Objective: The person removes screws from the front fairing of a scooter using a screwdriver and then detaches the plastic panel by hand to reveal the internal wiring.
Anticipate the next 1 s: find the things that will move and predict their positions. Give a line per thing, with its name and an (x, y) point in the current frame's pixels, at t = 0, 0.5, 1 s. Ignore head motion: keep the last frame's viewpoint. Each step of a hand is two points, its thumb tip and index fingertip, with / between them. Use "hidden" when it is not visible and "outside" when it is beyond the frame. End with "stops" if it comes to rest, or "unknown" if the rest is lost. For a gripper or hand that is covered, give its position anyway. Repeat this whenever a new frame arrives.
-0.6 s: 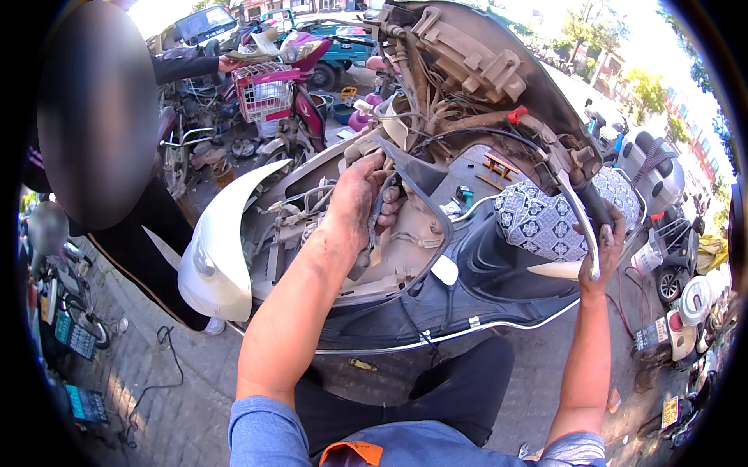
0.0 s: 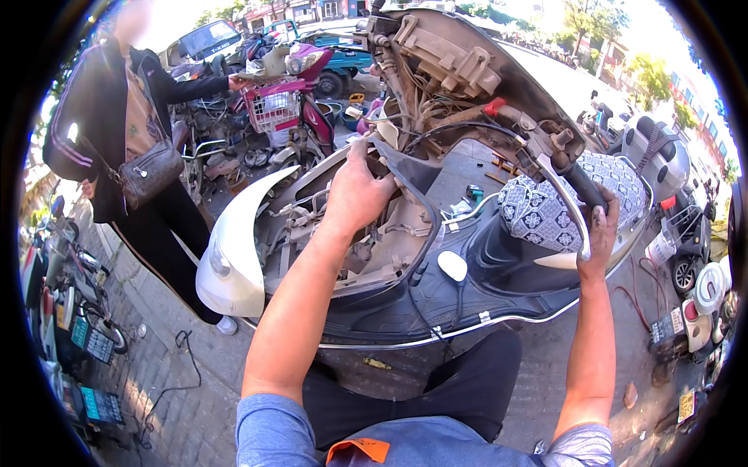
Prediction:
black cable: (383, 175) (379, 165) (401, 149)
left hand: (394, 172)/(374, 154) (395, 163)/(388, 147) (387, 168)/(378, 145)
right hand: (601, 206)/(595, 185) (586, 289)/(603, 267) (444, 154)/(444, 138)

